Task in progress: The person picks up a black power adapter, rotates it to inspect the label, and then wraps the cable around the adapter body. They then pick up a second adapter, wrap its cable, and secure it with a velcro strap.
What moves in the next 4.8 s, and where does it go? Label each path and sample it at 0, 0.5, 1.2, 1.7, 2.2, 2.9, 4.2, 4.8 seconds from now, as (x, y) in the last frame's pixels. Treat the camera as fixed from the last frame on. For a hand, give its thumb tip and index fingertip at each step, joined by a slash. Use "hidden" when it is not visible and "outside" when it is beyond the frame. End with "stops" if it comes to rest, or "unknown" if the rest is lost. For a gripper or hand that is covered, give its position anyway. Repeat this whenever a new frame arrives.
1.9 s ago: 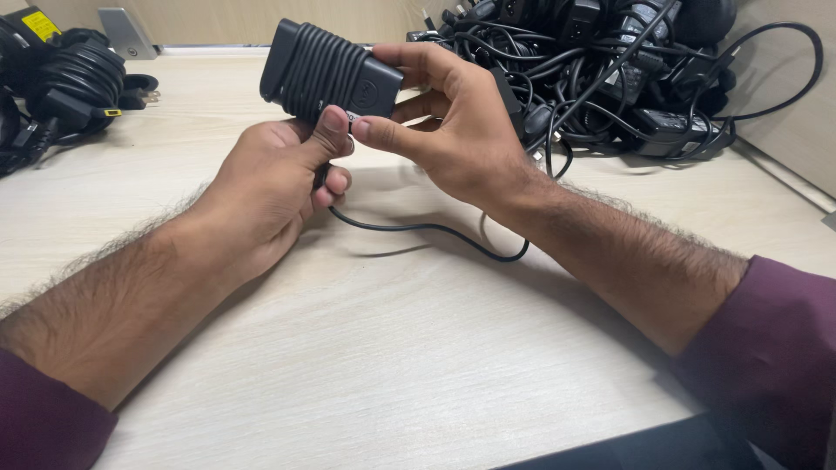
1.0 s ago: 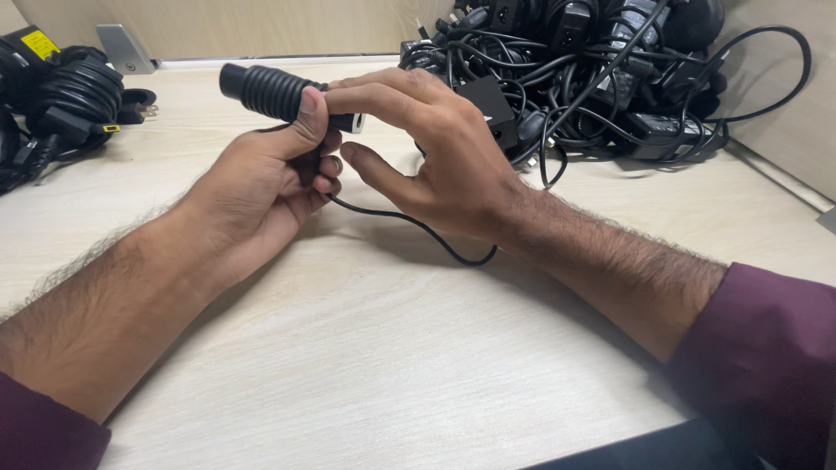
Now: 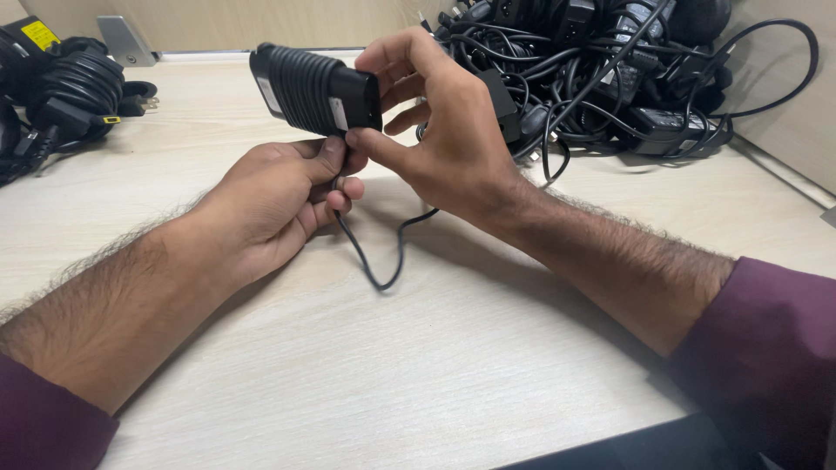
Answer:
black rounded power adapter with wound cable: (315, 90) (315, 73) (293, 78) (315, 61) (313, 82) (293, 81) (338, 106) (335, 94)
left hand: (340, 140)/(364, 166) (337, 84)/(365, 144) (305, 88)/(339, 146) (318, 96)/(345, 143) (328, 144)/(343, 162) (330, 106)/(340, 155) (320, 124)/(340, 205) (309, 99)/(349, 176)
right hand: (361, 134)/(368, 70) (365, 112)/(378, 72) (345, 156)/(344, 107) (362, 116)/(370, 94) (364, 131)/(377, 86) (358, 148)/(358, 101) (326, 167)/(294, 49) (342, 144)/(312, 51)

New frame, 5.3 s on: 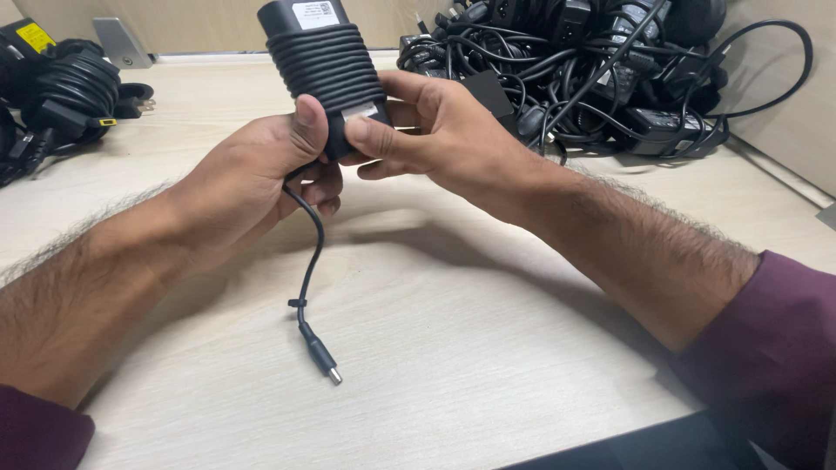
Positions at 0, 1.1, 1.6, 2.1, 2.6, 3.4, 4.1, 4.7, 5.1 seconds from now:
black rounded power adapter with wound cable: (324, 72) (361, 111) (359, 91) (378, 63) (389, 63) (371, 178) (371, 151) (249, 129) (36, 159)
left hand: (303, 98)/(366, 162) (313, 119)/(320, 88) (325, 68)/(332, 39) (321, 89)/(346, 69) (290, 46)/(316, 44) (314, 166)/(325, 162) (351, 142)/(334, 99) (196, 94)/(183, 88) (68, 114)/(51, 117)
right hand: (353, 134)/(336, 92) (362, 137)/(394, 90) (339, 119)/(348, 77) (391, 48)/(368, 51) (411, 41)/(380, 52) (373, 190)/(356, 173) (372, 179)/(357, 117) (346, 153)/(345, 113) (346, 180)/(330, 168)

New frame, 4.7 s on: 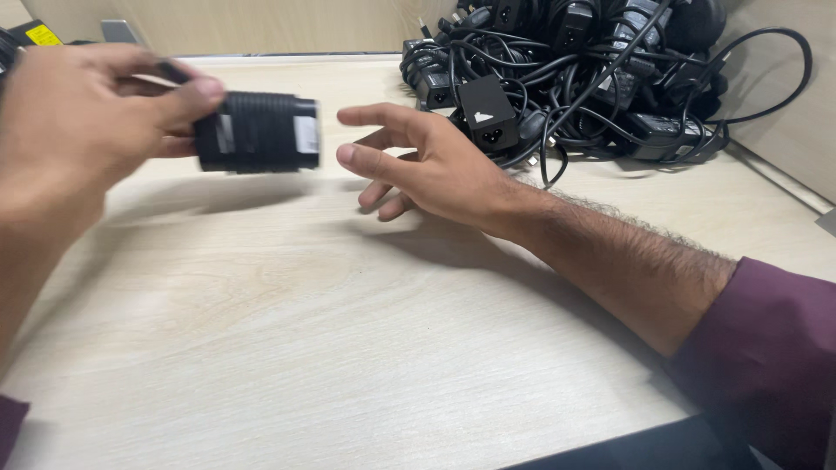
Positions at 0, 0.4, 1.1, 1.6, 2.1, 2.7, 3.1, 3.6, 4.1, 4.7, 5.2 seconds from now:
black rounded power adapter with wound cable: (257, 132) (47, 159) (25, 162) stops
black rectangular power adapter with cable and velcro strap: (487, 112) (487, 112) (487, 112) (487, 112) (482, 105) (396, 118) (349, 109) (364, 180) (326, 150) (299, 120) (299, 118)
left hand: (203, 96)/(190, 90) (76, 115)/(60, 117) unknown
right hand: (350, 156)/(350, 116) (349, 182)/(334, 170) (348, 199)/(334, 190) (377, 153)/(365, 153) (463, 129)/(497, 84) (389, 136)/(397, 92) (380, 100)/(348, 100) (380, 173)/(375, 152) (361, 241)/(387, 240) (356, 210)/(373, 222) (344, 192)/(377, 216)

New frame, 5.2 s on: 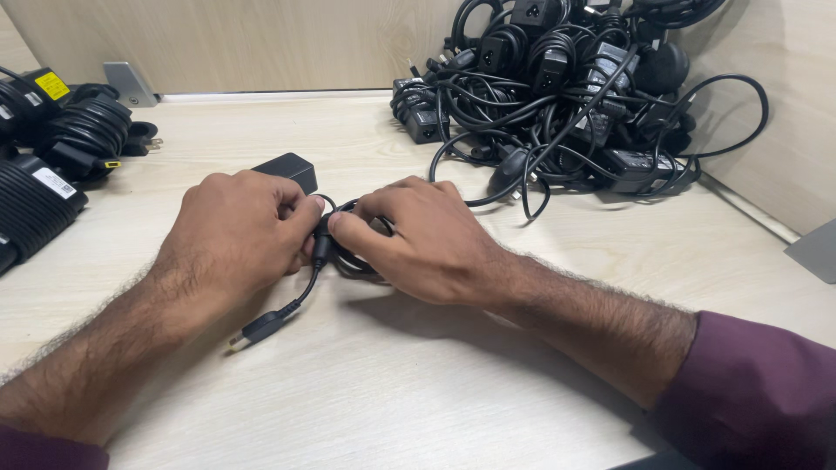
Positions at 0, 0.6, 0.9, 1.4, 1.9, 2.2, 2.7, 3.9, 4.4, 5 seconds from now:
black rectangular power adapter with cable and velcro strap: (287, 175) (347, 195) (371, 199) (361, 218) (376, 226) (386, 217) (333, 209) (353, 197) (358, 190) (365, 181)
left hand: (314, 208)/(300, 248) (327, 180)/(311, 215) (335, 185)/(323, 219) (349, 210)/(328, 147) (352, 223)/(346, 151) (354, 212)/(341, 160) (317, 172)/(300, 178) (311, 165)/(308, 147) (304, 158)/(312, 161) (321, 185)/(348, 177)
right hand: (332, 232)/(365, 252) (356, 207)/(361, 220) (396, 146)/(370, 175) (369, 154)/(338, 205) (384, 146)/(375, 179) (378, 150)/(363, 161) (358, 190)/(343, 164) (377, 156)/(349, 145) (382, 148)/(359, 132) (391, 128)/(356, 123)

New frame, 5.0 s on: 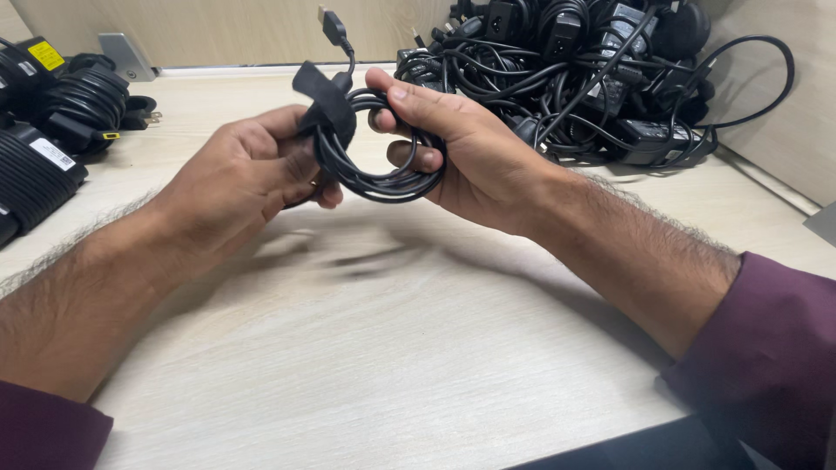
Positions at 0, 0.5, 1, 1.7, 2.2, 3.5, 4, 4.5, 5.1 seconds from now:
black rectangular power adapter with cable and velcro strap: (371, 144) (362, 191) (331, 221) (386, 182) (373, 174) (367, 154) (373, 170) (356, 194) (377, 156)
left hand: (325, 151)/(352, 143) (344, 217)/(352, 195) (314, 184)/(294, 183) (349, 180)/(382, 141) (336, 131)/(352, 96) (334, 137)/(281, 139) (369, 151)/(374, 133) (343, 175)/(295, 120) (318, 159)/(326, 156)
right hand: (398, 88)/(361, 86) (375, 131)/(335, 125) (341, 157)/(313, 176) (392, 123)/(359, 130) (387, 117)/(353, 120) (399, 106)/(375, 109) (387, 111)/(361, 121) (347, 138)/(328, 153) (410, 85)/(382, 76)

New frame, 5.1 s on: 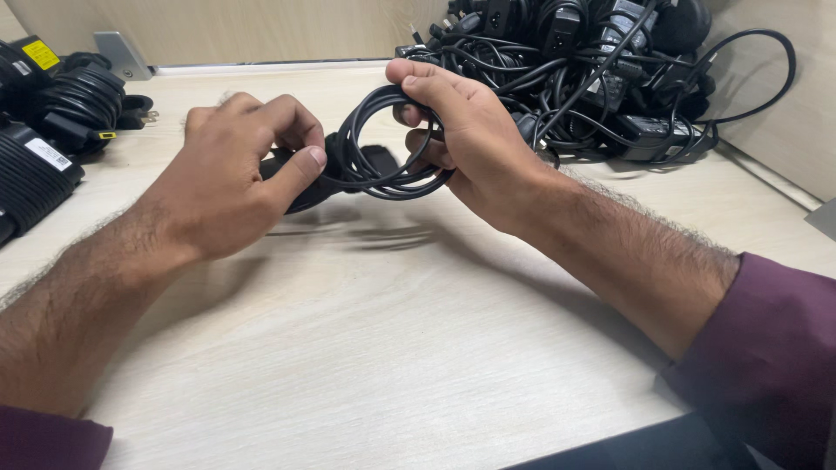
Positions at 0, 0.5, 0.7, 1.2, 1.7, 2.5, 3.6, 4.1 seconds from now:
black rectangular power adapter with cable and velcro strap: (376, 154) (329, 164) (408, 153) (306, 170) (295, 95) (325, 85) (322, 101) (334, 97)
left hand: (316, 157)/(325, 154) (338, 135)/(309, 171) (395, 164)/(419, 208) (299, 172)/(260, 147) (291, 86)/(270, 90) (356, 146)/(312, 80) (349, 125)/(300, 62) (360, 144)/(314, 58)
right hand: (409, 82)/(381, 73) (441, 86)/(415, 110) (437, 87)/(413, 111) (437, 60)/(416, 65) (329, 177)/(350, 60) (363, 90)/(359, 86) (374, 99)/(344, 149) (368, 112)/(346, 110)

